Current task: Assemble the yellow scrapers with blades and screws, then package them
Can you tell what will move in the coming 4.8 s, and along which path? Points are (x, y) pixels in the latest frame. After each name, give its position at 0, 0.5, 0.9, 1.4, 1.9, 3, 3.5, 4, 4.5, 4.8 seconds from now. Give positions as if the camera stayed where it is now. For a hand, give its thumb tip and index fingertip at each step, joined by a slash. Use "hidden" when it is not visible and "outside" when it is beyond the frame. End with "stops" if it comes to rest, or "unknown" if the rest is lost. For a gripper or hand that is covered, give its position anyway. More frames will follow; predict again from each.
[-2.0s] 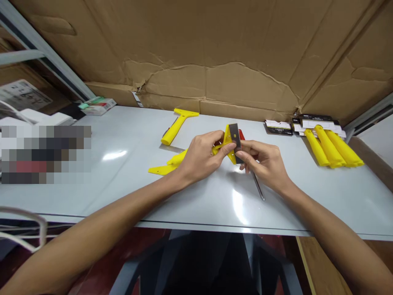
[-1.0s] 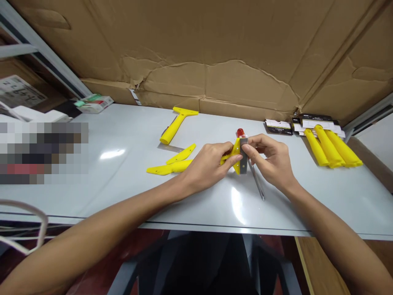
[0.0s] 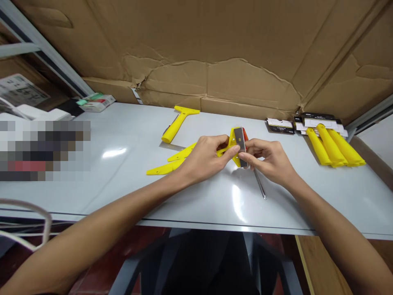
yellow scraper handle: (221, 151) (222, 150) (219, 150) (218, 151) (219, 150) (207, 157) (155, 117) (185, 127) (218, 152) (221, 155)
metal scraper blade: (241, 147) (238, 144) (237, 140) (238, 143) (240, 142) (234, 131) (170, 76) (202, 108) (234, 151) (232, 141)
yellow blade cover plate: (182, 153) (182, 153) (182, 153) (182, 153) (182, 153) (182, 153) (182, 153) (206, 158) (243, 151) (237, 153)
left hand: (240, 146)/(231, 156) (242, 145)/(235, 154) (245, 145)/(230, 156) (243, 142)/(228, 157) (242, 141)/(227, 155) (239, 125)/(227, 147) (176, 72)/(165, 95) (208, 110)/(199, 119) (234, 151)/(223, 158) (234, 145)/(228, 157)
right hand: (238, 160)/(239, 153) (239, 155)/(235, 143) (237, 156)/(234, 152) (238, 156)/(233, 151) (240, 154)/(234, 144) (267, 136)/(261, 137) (226, 153)/(213, 149) (226, 155)/(221, 155) (246, 147)/(244, 128) (239, 153)/(239, 141)

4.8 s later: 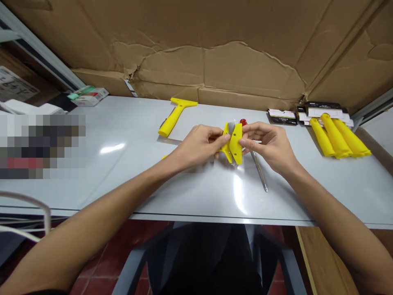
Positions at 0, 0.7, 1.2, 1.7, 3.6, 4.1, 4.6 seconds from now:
yellow scraper handle: (220, 147) (214, 140) (216, 138) (217, 142) (211, 141) (211, 139) (212, 135)
metal scraper blade: (231, 133) (235, 159) (238, 155) (232, 139) (230, 139) (230, 137) (228, 131)
yellow blade cover plate: (236, 144) (227, 136) (229, 134) (252, 180) hidden hidden (285, 272)
left hand: (233, 136)/(227, 150) (233, 141)/(225, 146) (236, 141)/(223, 147) (237, 144)/(223, 150) (234, 138)/(219, 147) (233, 136)/(222, 143) (236, 130)/(224, 137)
right hand: (239, 145)/(239, 132) (235, 157)/(230, 145) (238, 152)/(235, 146) (238, 145)/(239, 144) unknown

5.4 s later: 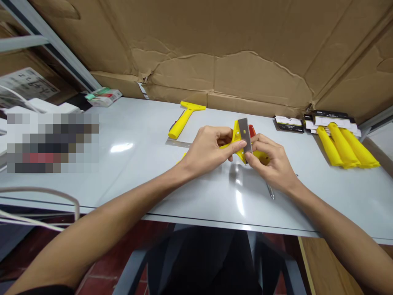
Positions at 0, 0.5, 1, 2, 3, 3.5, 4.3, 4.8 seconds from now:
yellow scraper handle: (223, 146) (225, 149) (224, 150) (226, 151) (226, 152) (227, 150) (221, 145) (210, 147)
metal scraper blade: (246, 139) (245, 142) (245, 144) (244, 149) (245, 135) (251, 144) (252, 136) (256, 162)
yellow blade cover plate: (260, 155) (261, 157) (265, 151) (266, 147) (249, 146) (245, 146) (247, 137) hidden
left hand: (249, 145)/(240, 150) (250, 147)/(237, 152) (251, 146)/(239, 150) (244, 150)/(233, 158) (247, 153)/(237, 158) (247, 151)/(239, 158) (243, 144)/(242, 146) (241, 161)/(245, 163)
right hand: (244, 155)/(249, 161) (243, 160)/(248, 163) (254, 150)/(248, 152) (266, 155)/(262, 132) (246, 157)/(251, 155) (244, 156)/(248, 149) (285, 151)/(285, 153) (296, 181)/(295, 181)

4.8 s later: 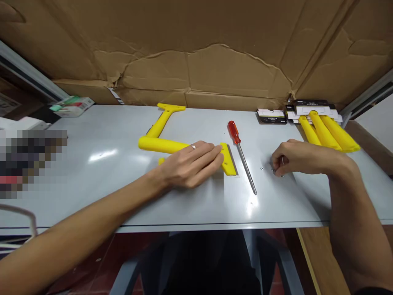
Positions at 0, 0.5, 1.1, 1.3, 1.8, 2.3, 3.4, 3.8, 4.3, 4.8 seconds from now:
yellow scraper handle: (181, 148) (187, 151) (186, 161) (186, 162) (183, 162) (185, 161) (189, 187) (189, 187) (186, 189) (184, 189)
metal scraper blade: (233, 159) (236, 164) (236, 176) (236, 175) (235, 174) (236, 174) (226, 146) (219, 142) stops
yellow blade cover plate: hidden hidden hidden hidden hidden hidden (219, 152) (214, 148) stops
small metal nut: (274, 170) (272, 152) (231, 158) (230, 160) (228, 160) hidden hidden hidden hidden hidden
small metal screw: hidden hidden hidden hidden hidden hidden (258, 140) (224, 161) (223, 160) (221, 160)
left hand: (217, 159)/(221, 161) (223, 166)/(223, 167) (224, 183)/(223, 181) (225, 188)/(224, 181) (223, 184)/(222, 180) (225, 185)/(220, 183) (223, 160)/(219, 147) (226, 153)/(218, 149) (225, 153)/(217, 150) (227, 166)/(215, 147)
right hand: (280, 173)/(279, 173) (273, 153)/(274, 153) (231, 162)/(232, 159) (228, 166)/(230, 163) (228, 164)/(228, 160) (227, 164)/(232, 144) (260, 144)/(259, 137) (227, 166)/(222, 162) (227, 164)/(222, 159) (238, 152)/(232, 143)

